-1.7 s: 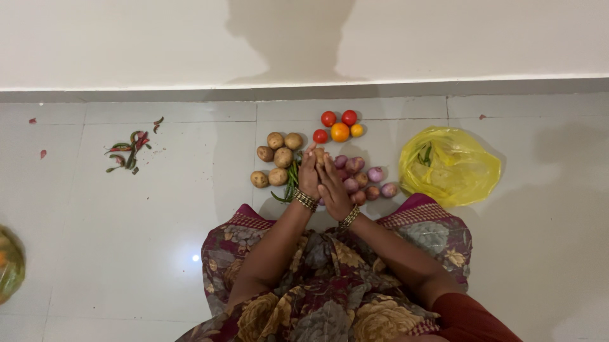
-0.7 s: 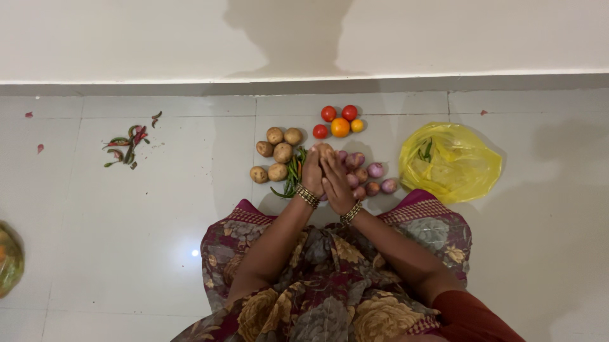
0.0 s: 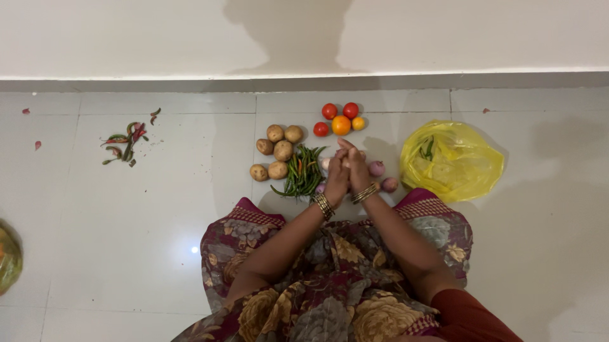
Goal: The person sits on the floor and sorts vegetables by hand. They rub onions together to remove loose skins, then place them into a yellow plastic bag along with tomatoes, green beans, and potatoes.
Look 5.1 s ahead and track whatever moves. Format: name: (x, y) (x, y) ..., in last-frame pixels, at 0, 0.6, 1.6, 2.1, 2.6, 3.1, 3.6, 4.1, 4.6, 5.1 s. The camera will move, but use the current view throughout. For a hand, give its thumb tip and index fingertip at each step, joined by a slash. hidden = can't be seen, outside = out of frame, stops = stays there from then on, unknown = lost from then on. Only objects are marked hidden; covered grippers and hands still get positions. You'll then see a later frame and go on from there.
brown potato: (346, 163) (338, 158) (310, 165) (299, 167) hidden hidden hidden hidden (276, 174) (276, 174)
purple onion: hidden hidden hidden hidden hidden hidden hidden hidden (400, 126) (315, 139)
left hand: (349, 160)/(346, 149) (339, 154)/(345, 152) (267, 122)/(263, 119) (280, 131)/(277, 129) (301, 136)/(300, 134) (302, 144)/(303, 142) (305, 146)/(307, 144) (305, 148)/(307, 147) (322, 142)/(324, 138) (309, 134)/(318, 134)
right hand: (354, 148)/(340, 140) (341, 154)/(341, 138) (312, 181)/(303, 173) (299, 176)/(293, 168) (425, 147)/(427, 149) (451, 123)/(453, 120) (452, 119)/(466, 112) (444, 129)/(453, 124) (393, 131)/(397, 116) (316, 169)/(318, 146)

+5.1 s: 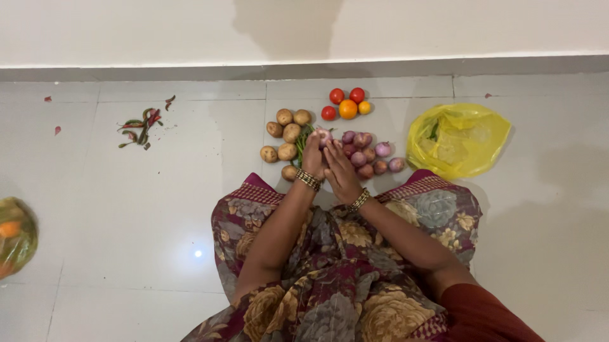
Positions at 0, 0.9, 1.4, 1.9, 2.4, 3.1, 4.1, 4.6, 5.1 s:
purple onion: (324, 138) (345, 148) (326, 140) (358, 154) (330, 140) (328, 139) (335, 142) (345, 147) (346, 148)
left hand: (318, 133)/(326, 132) (337, 147)/(342, 141) (324, 137)/(326, 130) (361, 157)/(357, 140) (329, 139)/(333, 132) (323, 137)/(328, 132) (332, 139)/(338, 134) (345, 144)/(349, 140) (346, 148)/(351, 144)
right hand: (326, 170)/(327, 146) (343, 149)/(342, 139) (327, 169)/(331, 143) (379, 135)/(368, 121) (334, 158)/(341, 132) (330, 166)/(335, 138) (341, 157)/(345, 130) (355, 146)/(360, 122) (359, 146)/(359, 122)

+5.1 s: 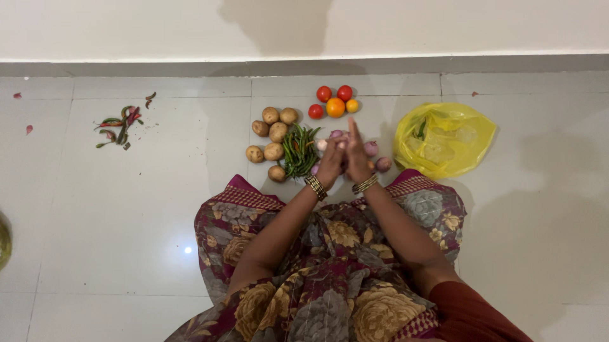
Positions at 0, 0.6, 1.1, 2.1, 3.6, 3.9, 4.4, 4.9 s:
purple onion: (342, 145) (329, 140) (353, 152) (359, 157) (391, 143) (401, 145) (418, 149) (437, 153)
purple onion: (371, 148) (371, 148) (371, 148) (371, 148) (371, 148) (371, 148) (371, 148) (378, 136)
left hand: (342, 145)/(347, 141) (319, 133)/(327, 129) (352, 154)/(356, 147) (361, 158)/(362, 150) (334, 136)/(329, 134) (326, 141)/(319, 140) (335, 157)/(326, 149) (340, 176)/(351, 155)
right hand: (354, 142)/(354, 119) (331, 158)/(336, 131) (373, 131)/(355, 120) (382, 128)/(368, 116) (383, 137)/(389, 127) (414, 140)/(418, 130) (417, 145)/(427, 133) (367, 162)/(360, 139)

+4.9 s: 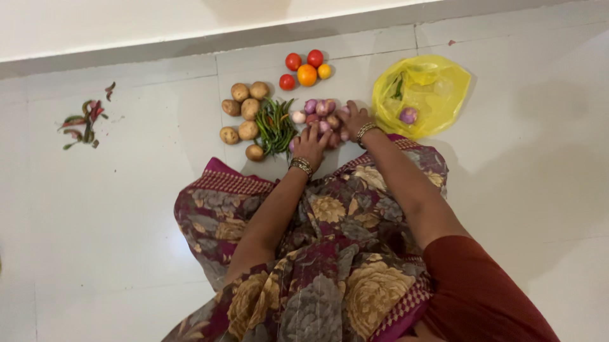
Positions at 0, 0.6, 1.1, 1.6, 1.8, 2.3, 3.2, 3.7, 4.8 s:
small pale onion: (299, 117) (299, 117) (299, 117) (299, 117) (299, 117) (299, 117) (299, 117) (299, 117) (294, 129)
purple onion: (345, 111) (388, 104) (440, 94) stops
light purple onion: (323, 126) (323, 126) (323, 126) (323, 126) (323, 126) (354, 119) (417, 102) (427, 81) hidden
dark red onion: (312, 120) (312, 120) (312, 120) (312, 120) (312, 120) (313, 119) hidden hidden (406, 66)
purple onion: hidden hidden hidden hidden hidden hidden (383, 128) (412, 64) (393, 83)
left hand: (322, 155)/(330, 131) (319, 145)/(331, 129) (319, 146)/(331, 131) (319, 148)/(330, 135) (320, 147)/(330, 136) (319, 144)/(326, 122) (390, 123)/(385, 109) (408, 78)/(406, 54) (348, 179)/(349, 166)
right hand: (347, 136)/(337, 113) (412, 103)/(429, 77) (330, 125)/(320, 104) (339, 127)/(337, 117) (380, 103)/(387, 86) (341, 144)/(326, 117) (408, 113)/(411, 94) (408, 90)/(424, 81) (299, 129)/(303, 118)

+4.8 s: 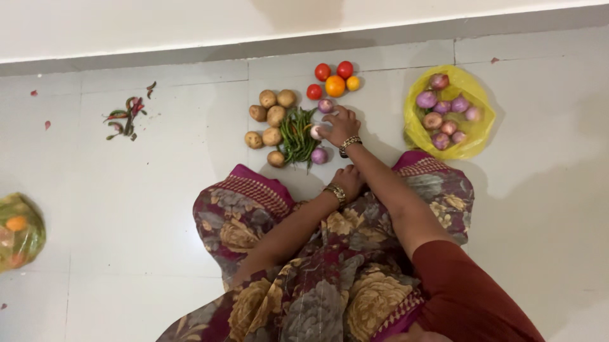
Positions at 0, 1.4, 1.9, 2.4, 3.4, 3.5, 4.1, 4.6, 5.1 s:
yellow plastic bag: (448, 111) (448, 111) (448, 111) (448, 111) (438, 107) (438, 108) (441, 112) (441, 112) (432, 111)
large orange tomato: (335, 86) (335, 86) (335, 86) (335, 86) (325, 79) (324, 78) (320, 90) (319, 88) (323, 92)
red tomato: (344, 69) (344, 69) (344, 69) (344, 69) (344, 69) (344, 69) (325, 61) (378, 97) (438, 113)
red tomato: (323, 72) (323, 72) (323, 72) (323, 72) (309, 63) (308, 62) (308, 69) (304, 71) (306, 76)
small pale onion: (317, 132) (447, 108) stops
purple onion: (326, 105) (326, 105) (330, 101) (449, 101) hidden hidden hidden hidden hidden
purple onion: (319, 156) hidden (331, 147) (372, 125) hidden hidden hidden hidden hidden
reddish onion: hidden hidden (333, 163) (379, 143) hidden hidden hidden hidden hidden
left hand: (364, 186)/(366, 174) (331, 158)/(327, 151) (339, 154)/(333, 144) (374, 125)/(369, 119) (336, 91)/(317, 57) (331, 100)/(315, 58) (329, 105)/(322, 75) (324, 105)/(316, 79) (327, 106)/(318, 81)
right hand: (319, 133)/(324, 123) (383, 108)/(384, 93) (328, 114)/(331, 100) (438, 102)/(450, 98) (474, 102)/(477, 91) (454, 98)/(459, 86) (327, 88)/(317, 66) (373, 127)/(369, 106) (445, 123)/(462, 111)

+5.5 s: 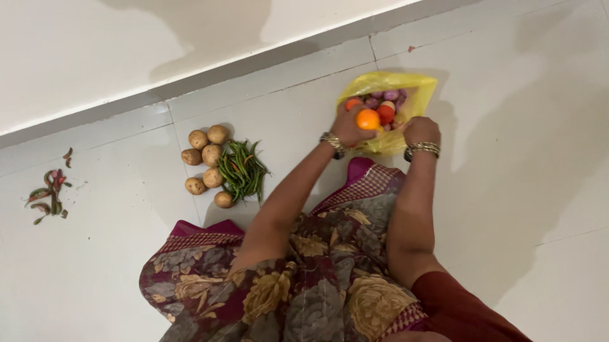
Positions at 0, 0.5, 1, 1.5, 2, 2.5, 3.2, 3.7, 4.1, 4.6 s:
yellow plastic bag: (386, 111) (382, 115) (382, 118) (378, 121) stops
brown potato: (213, 178) (213, 178) (213, 178) (213, 178) (210, 176) (213, 174) (217, 173) (224, 173) (240, 169) (246, 172)
large orange tomato: (367, 120) (385, 129) (401, 138) stops
red tomato: (354, 105) (388, 104) (396, 110) stops
bunch of green chilies: (243, 170) (243, 170) (243, 170) (243, 170) (238, 164) (253, 151) (335, 108) (358, 120) (372, 128) (372, 128)
single green chili: hidden hidden hidden hidden hidden hidden (249, 142) (249, 142) (249, 142) (274, 147)
left hand: (376, 138)/(366, 108) (401, 132)/(401, 109) (298, 150)/(297, 135) (224, 167)/(205, 162) (234, 166)/(213, 157) (239, 164)/(221, 157) (240, 181)/(230, 159) (246, 194)/(247, 163) (257, 188)/(265, 160) (259, 188)/(270, 164)
right hand: (409, 127)/(410, 128) (406, 132)/(401, 135) (409, 129)/(409, 130) (344, 134)/(349, 127) (245, 169)/(262, 131) (264, 163)/(265, 137) (343, 126)/(347, 94) (370, 141)/(363, 110) (287, 153)/(277, 147) (287, 150)/(284, 150)

